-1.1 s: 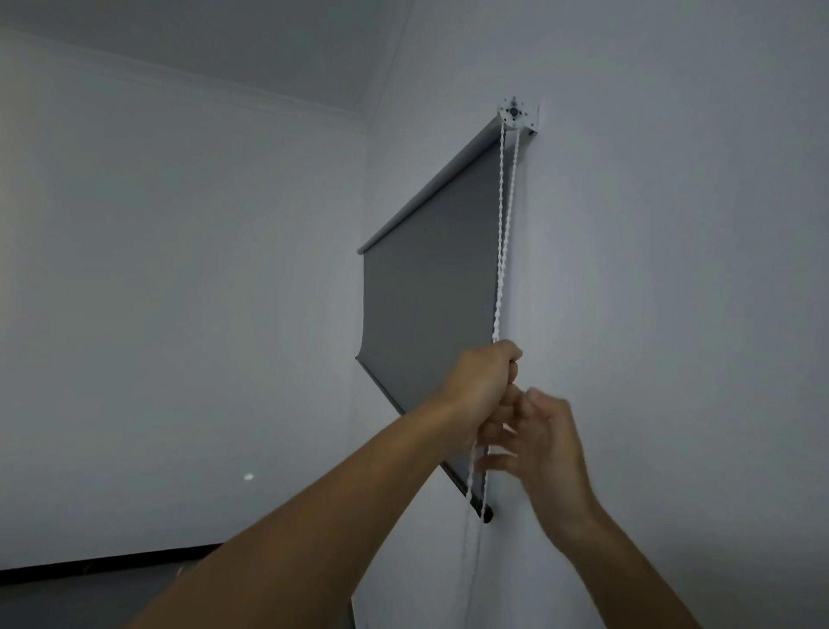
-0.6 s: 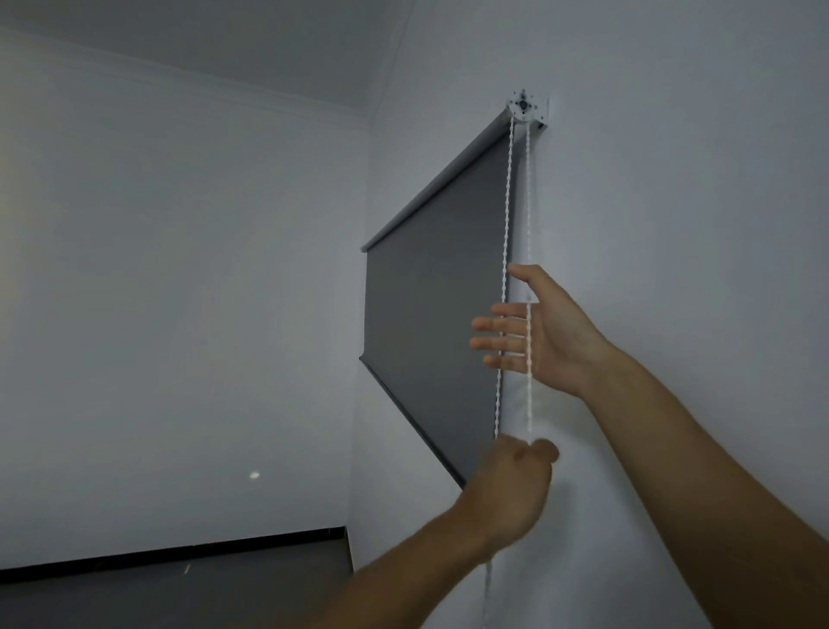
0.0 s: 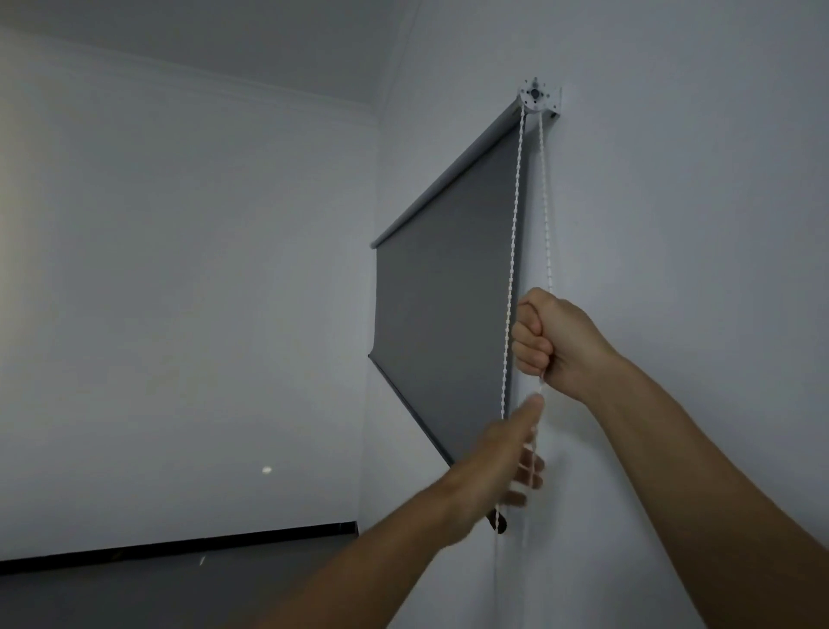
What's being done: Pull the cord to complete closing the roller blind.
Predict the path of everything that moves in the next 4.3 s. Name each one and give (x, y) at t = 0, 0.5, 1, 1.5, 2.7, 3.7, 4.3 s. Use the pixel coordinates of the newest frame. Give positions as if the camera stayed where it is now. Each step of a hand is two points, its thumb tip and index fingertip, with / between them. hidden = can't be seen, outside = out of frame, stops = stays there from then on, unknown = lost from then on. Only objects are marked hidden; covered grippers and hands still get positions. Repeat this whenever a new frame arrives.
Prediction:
white beaded cord: (544, 350) (527, 357) (522, 339) (545, 362) (511, 373) (544, 362) (543, 355)
gray roller blind: (446, 309) (452, 302) (450, 306) (444, 315) (453, 311) (441, 323) (444, 326)
left hand: (536, 391)/(544, 438) (564, 287)/(546, 319) (537, 323)/(531, 334) (559, 415)/(556, 450) (567, 311)/(552, 337) (554, 428)/(538, 468) (486, 350)/(513, 393)
right hand: (522, 311)/(540, 327) (498, 413)/(517, 445) (518, 383)/(488, 409) (508, 270)/(495, 306) (475, 441)/(506, 463) (507, 269)/(491, 305) (515, 325)/(537, 339)

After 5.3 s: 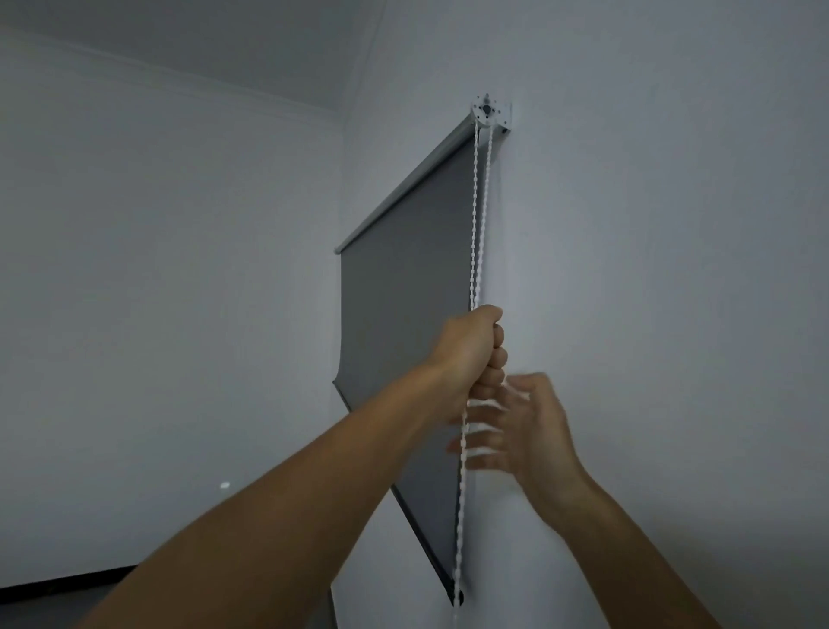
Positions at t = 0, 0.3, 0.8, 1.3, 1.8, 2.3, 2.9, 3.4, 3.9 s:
white beaded cord: (475, 353) (463, 364) (482, 359) (496, 361) (471, 370) (470, 355) (486, 356) stops
gray roller blind: (405, 331) (401, 337) (393, 339) (395, 341) (397, 323) (395, 343) (388, 343) (391, 334) (395, 338)
left hand: (496, 319)/(481, 338) (485, 361)/(474, 389) (508, 425)/(485, 472) (460, 329)/(473, 374) (510, 298)/(495, 328) (484, 335)/(510, 361) (498, 385)/(488, 416) (454, 291)/(480, 328) (487, 318)/(497, 354)
right hand: (498, 380)/(453, 397) (488, 281)/(459, 321) (452, 252)/(468, 285) (472, 340)/(488, 352) (443, 409)/(467, 436) (501, 305)/(456, 337) (463, 261)/(496, 284) (463, 319)/(487, 337) (473, 370)/(488, 398)

